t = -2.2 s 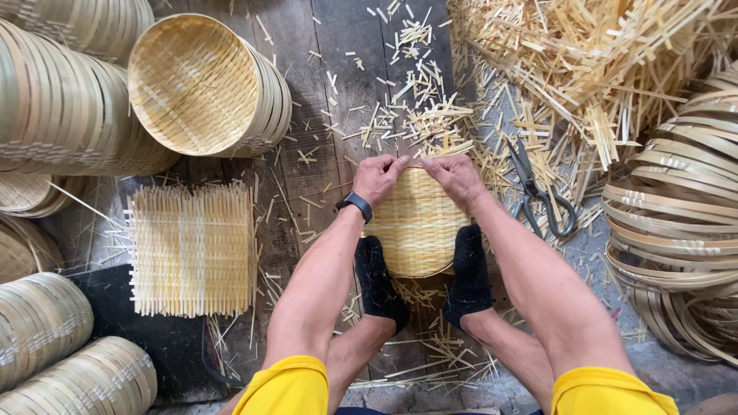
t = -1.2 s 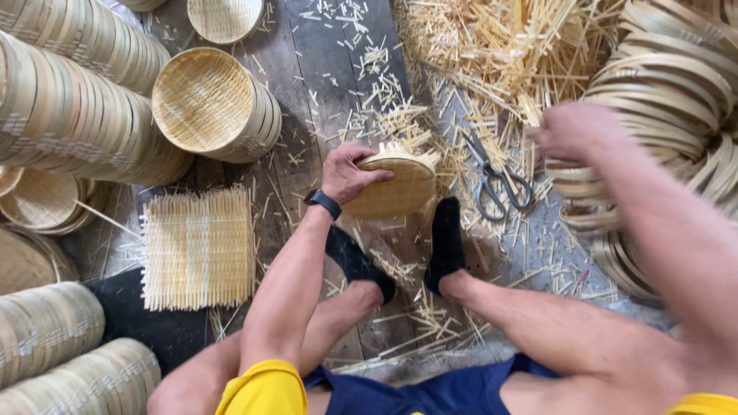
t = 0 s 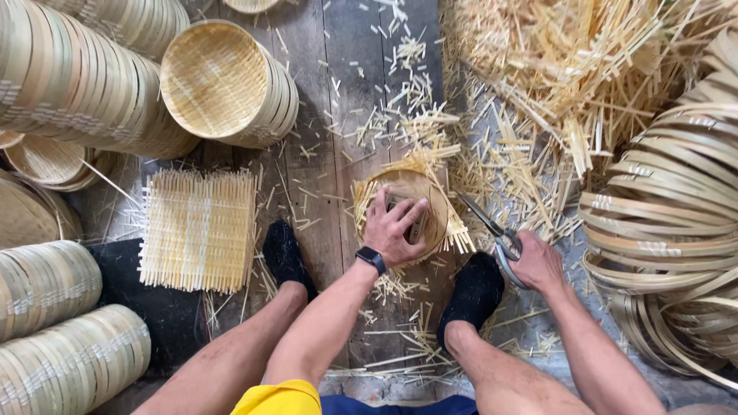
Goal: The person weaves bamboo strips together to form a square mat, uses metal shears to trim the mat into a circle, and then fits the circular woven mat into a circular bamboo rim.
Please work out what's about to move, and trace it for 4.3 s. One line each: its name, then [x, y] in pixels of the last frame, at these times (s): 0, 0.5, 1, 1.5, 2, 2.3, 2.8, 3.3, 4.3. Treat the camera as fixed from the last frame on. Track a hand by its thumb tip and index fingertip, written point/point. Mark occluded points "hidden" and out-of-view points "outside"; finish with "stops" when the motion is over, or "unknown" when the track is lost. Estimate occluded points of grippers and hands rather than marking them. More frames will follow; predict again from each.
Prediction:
metal shears: [498, 234] [470, 203] [475, 201] [473, 199] [479, 201] [469, 200] [466, 204] stops
round woven bamboo mat with rim: [404, 212] [409, 218] [409, 219] [409, 219] [411, 223] [413, 225] [411, 225] [411, 226] [406, 229]
round wooden mould with handle: [404, 214] [409, 218] [409, 219] [410, 218] [412, 222] [416, 223] [414, 224] [413, 224] [408, 228]
left hand: [420, 238]/[427, 200] [425, 235]/[384, 185] [416, 245]/[401, 186] [431, 235]/[388, 187] [422, 248]/[411, 189] [412, 255]/[424, 198] [443, 226]/[399, 190] [441, 229]/[396, 191] [432, 248]/[418, 200]
right hand: [497, 252]/[518, 247] [482, 218]/[502, 215] [499, 206]/[510, 207] [498, 204]/[507, 202] [498, 205]/[515, 204] [501, 200]/[505, 203] [492, 211]/[503, 213] [487, 214]/[502, 212] [477, 225]/[505, 211]

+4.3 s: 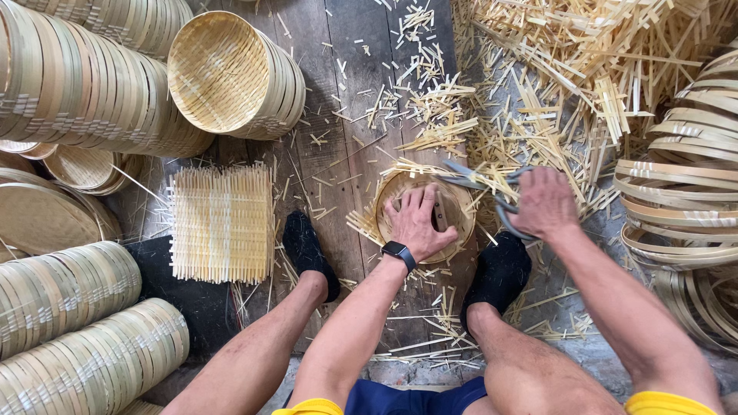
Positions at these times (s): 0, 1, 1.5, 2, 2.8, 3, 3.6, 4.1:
metal shears: [492, 186] [489, 184] [491, 182] [482, 183] [492, 188] [486, 184] [472, 181] [529, 156]
left hand: [452, 233]/[436, 183] [442, 238]/[420, 177] [439, 240]/[426, 179] [444, 229]/[415, 176] [425, 249]/[443, 197] [423, 250]/[444, 201] [451, 240]/[436, 187] [446, 244]/[442, 196]
right hand: [501, 205]/[532, 188] [504, 201]/[531, 189] [500, 196]/[527, 181] [496, 197]/[521, 183] [513, 189]/[534, 192] [498, 200]/[525, 185] [484, 197]/[512, 178] [525, 179]/[555, 179]

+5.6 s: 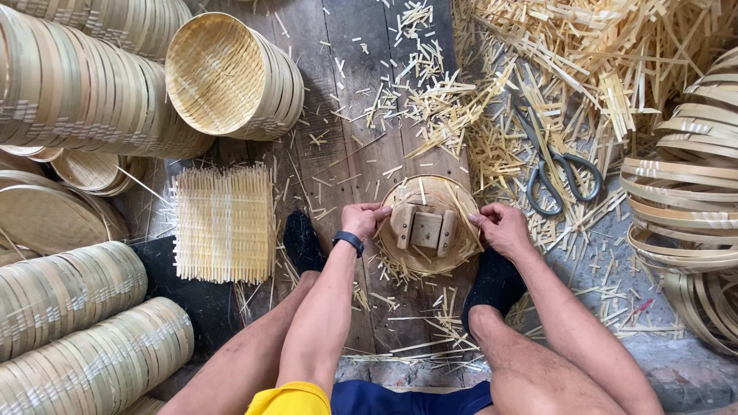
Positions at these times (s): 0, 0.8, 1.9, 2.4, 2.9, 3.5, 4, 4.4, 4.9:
round woven bamboo mat with rim: [428, 225] [428, 201] [444, 171] [373, 194] [342, 190] [365, 202] [409, 203] [408, 187] [228, 74]
round wooden mould with handle: [426, 226] [426, 201] [453, 199] [456, 225] [421, 216] [437, 208] [428, 207] [421, 207] [413, 206]
left hand: [389, 209]/[382, 205] [403, 238]/[408, 236] [438, 195]/[433, 167] [323, 178]/[322, 173] [276, 177]/[288, 182] [301, 176]/[312, 177] [369, 159]/[368, 154] [427, 236]/[435, 218] [254, 128]/[261, 114]
right hand: [471, 219]/[479, 216] [462, 228]/[463, 230] [453, 202]/[437, 190] [494, 225]/[462, 212] [486, 212]/[473, 204] [454, 222]/[448, 214] [482, 239]/[484, 233] stops

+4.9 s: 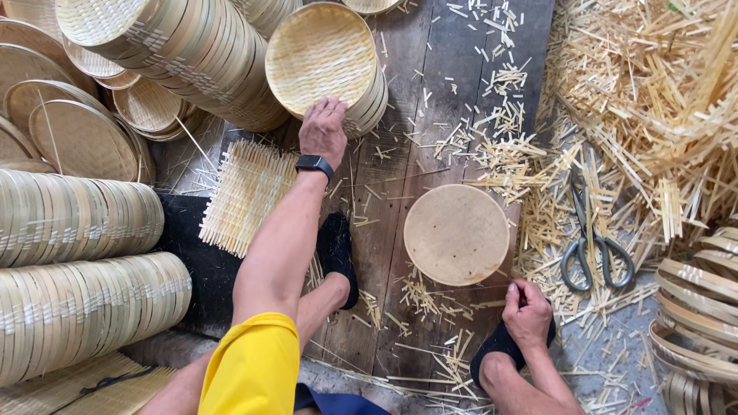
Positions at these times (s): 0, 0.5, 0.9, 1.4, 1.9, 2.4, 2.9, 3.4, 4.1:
square woven bamboo mat: [249, 198] [249, 198] [249, 198] [262, 205] [372, 193] [474, 236] [466, 235] [468, 227] [471, 218]
left hand: [333, 115]/[344, 105] [338, 116]/[345, 108] [323, 142]/[305, 113] [293, 224]/[286, 223] [364, 224]/[359, 231] [429, 246]/[414, 221] [417, 232]/[404, 218] [448, 282]/[480, 242] [450, 286]/[484, 237]
right hand: [512, 286]/[514, 282] [512, 285]/[514, 282] [513, 286]/[515, 284] [513, 288]/[515, 285] [518, 271]/[518, 272] [512, 259]/[518, 251] [507, 259]/[517, 257] [509, 254]/[518, 252] outside

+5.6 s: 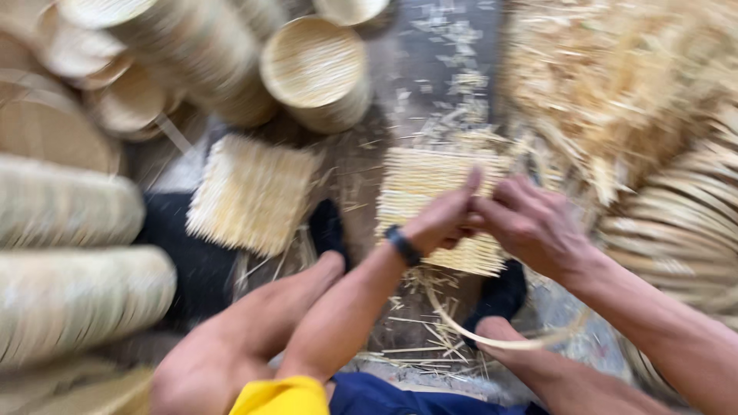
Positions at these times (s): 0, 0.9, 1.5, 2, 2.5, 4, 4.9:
square woven bamboo mat: [444, 207] [444, 207] [444, 207] [444, 207] [444, 207] [444, 207] [460, 183]
thin bamboo hoop: [507, 282] [473, 209] [467, 201] [455, 193] [454, 202] stops
left hand: [471, 167]/[463, 220] [411, 161]/[423, 174] [395, 162]/[399, 178] [401, 168]/[400, 168] [409, 195]/[406, 189] [408, 194]/[401, 191] [457, 160]/[457, 159]
right hand: [482, 218]/[481, 205] [541, 164]/[518, 187] [522, 172]/[517, 199] [508, 191]/[512, 187] [499, 205]/[505, 195] [499, 205]/[506, 202] [417, 239]/[430, 196]

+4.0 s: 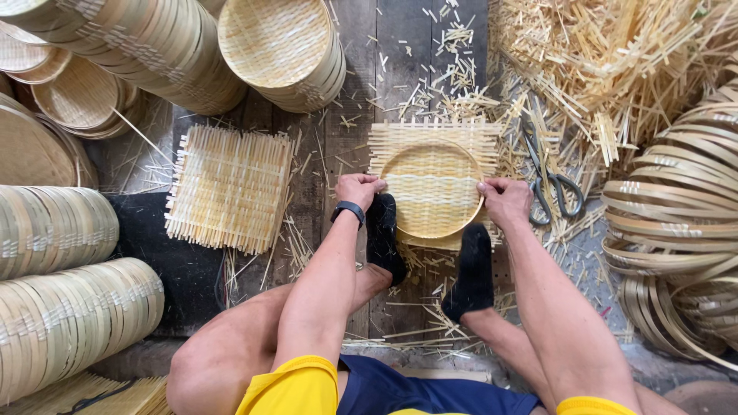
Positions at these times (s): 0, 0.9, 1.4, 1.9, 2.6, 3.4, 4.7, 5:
metal shears: [544, 175] [544, 175] [544, 175] [544, 175] [544, 175] [525, 189] [475, 192] [507, 203]
square woven bamboo mat: [434, 184] [435, 169] [436, 168] [427, 179] [444, 157] [431, 175] [428, 185] [429, 183]
thin bamboo hoop: [430, 190] [434, 187] [433, 185] [426, 189] [437, 162] [418, 184] stops
left hand: [382, 184]/[375, 180] [431, 141]/[432, 139] [433, 137]/[432, 138] [433, 133]/[428, 141] [448, 147]/[439, 120] [437, 191]/[392, 153] [455, 186]/[438, 176] [455, 196]/[441, 157]
right hand: [481, 186]/[488, 182] [396, 232]/[405, 186] [399, 230]/[400, 188] [442, 136]/[450, 163] [626, 148]/[635, 167] [519, 226]/[525, 219] [465, 210]/[477, 221] [492, 217]/[511, 227]

